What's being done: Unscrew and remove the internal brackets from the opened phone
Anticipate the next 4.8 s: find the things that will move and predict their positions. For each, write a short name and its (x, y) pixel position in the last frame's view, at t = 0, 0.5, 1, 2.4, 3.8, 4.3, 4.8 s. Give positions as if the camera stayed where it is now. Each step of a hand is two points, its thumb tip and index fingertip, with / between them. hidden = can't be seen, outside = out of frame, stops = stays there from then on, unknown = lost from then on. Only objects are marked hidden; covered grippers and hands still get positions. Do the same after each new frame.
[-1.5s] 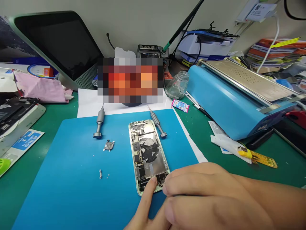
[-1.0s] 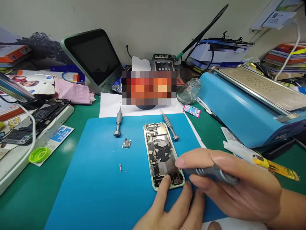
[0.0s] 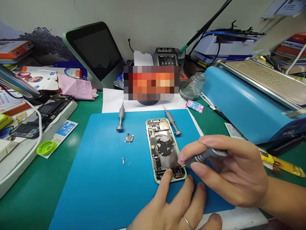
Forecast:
grey precision screwdriver: (203, 157) (216, 169) (185, 160) (184, 164) stops
left hand: (209, 221)/(219, 209) (208, 217)/(222, 209) (214, 222)/(217, 211) (212, 227)/(217, 212) unknown
right hand: (197, 161)/(205, 138) (200, 168)/(204, 149) (186, 157)/(170, 155) (182, 167)/(180, 172) (177, 168)/(179, 171) (179, 166)/(177, 173) (180, 167)/(179, 173)

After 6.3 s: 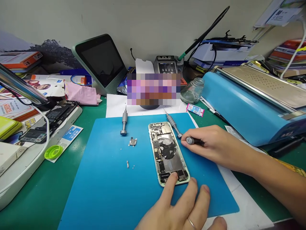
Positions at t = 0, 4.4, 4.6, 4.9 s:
grey precision screwdriver: (190, 141) (209, 144) (212, 157) (218, 159)
right hand: (183, 141)/(182, 145) (187, 142)/(184, 120) (179, 160)/(179, 129) (179, 157)/(182, 130)

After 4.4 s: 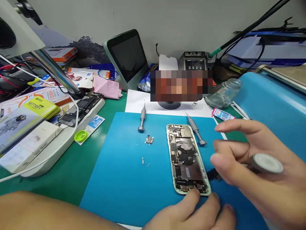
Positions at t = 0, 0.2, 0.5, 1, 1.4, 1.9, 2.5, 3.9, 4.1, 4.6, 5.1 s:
grey precision screwdriver: (256, 165) (261, 183) (271, 188) (279, 190) (299, 203) (263, 181) (262, 175) hidden (295, 185) (230, 176) (236, 178)
small black phone speaker module: (213, 174) (213, 174) (213, 174) (213, 174) (213, 174) (213, 174) (213, 174) (213, 174) (213, 174) (213, 174) (224, 194)
right hand: (221, 156)/(218, 129) (208, 174)/(212, 139) (209, 171)/(216, 141) unknown

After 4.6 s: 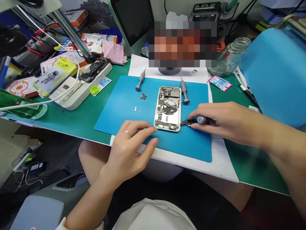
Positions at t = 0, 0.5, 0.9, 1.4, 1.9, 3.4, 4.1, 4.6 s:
grey precision screwdriver: (200, 120) (201, 118) (201, 125) (192, 128) (192, 129) (223, 85) (213, 91) (211, 89)
small black phone speaker module: (186, 123) (185, 123) (186, 125) (174, 126) (173, 127) (176, 129) stops
left hand: (152, 137)/(156, 130) (161, 146)/(171, 136) (163, 145)/(165, 125) (163, 141)/(165, 123) (163, 139)/(167, 125) unknown
right hand: (190, 128)/(187, 124) (191, 124)/(183, 119) (193, 130)/(186, 127) (181, 127)/(175, 126) (180, 129)/(174, 125) (225, 82)/(217, 82) (203, 102)/(207, 73) (203, 99)/(211, 68)

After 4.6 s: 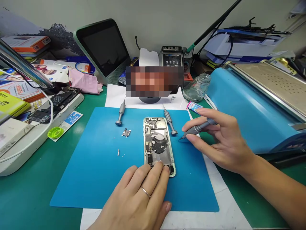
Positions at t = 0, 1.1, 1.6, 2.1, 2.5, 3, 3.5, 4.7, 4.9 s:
grey precision screwdriver: (197, 128) (188, 128) (186, 166) (185, 175) (184, 183) (181, 167) (176, 157) (179, 159) (179, 159)
left hand: (169, 197)/(170, 168) (141, 174)/(146, 159) (146, 172)/(150, 165) (146, 173)/(152, 173) (146, 172)/(151, 173) (146, 171)/(150, 167) (147, 171)/(150, 166) (146, 171)/(150, 169) (146, 172)/(150, 169)
right hand: (190, 134)/(195, 112) (180, 131)/(194, 95) (172, 164)/(191, 139) unknown

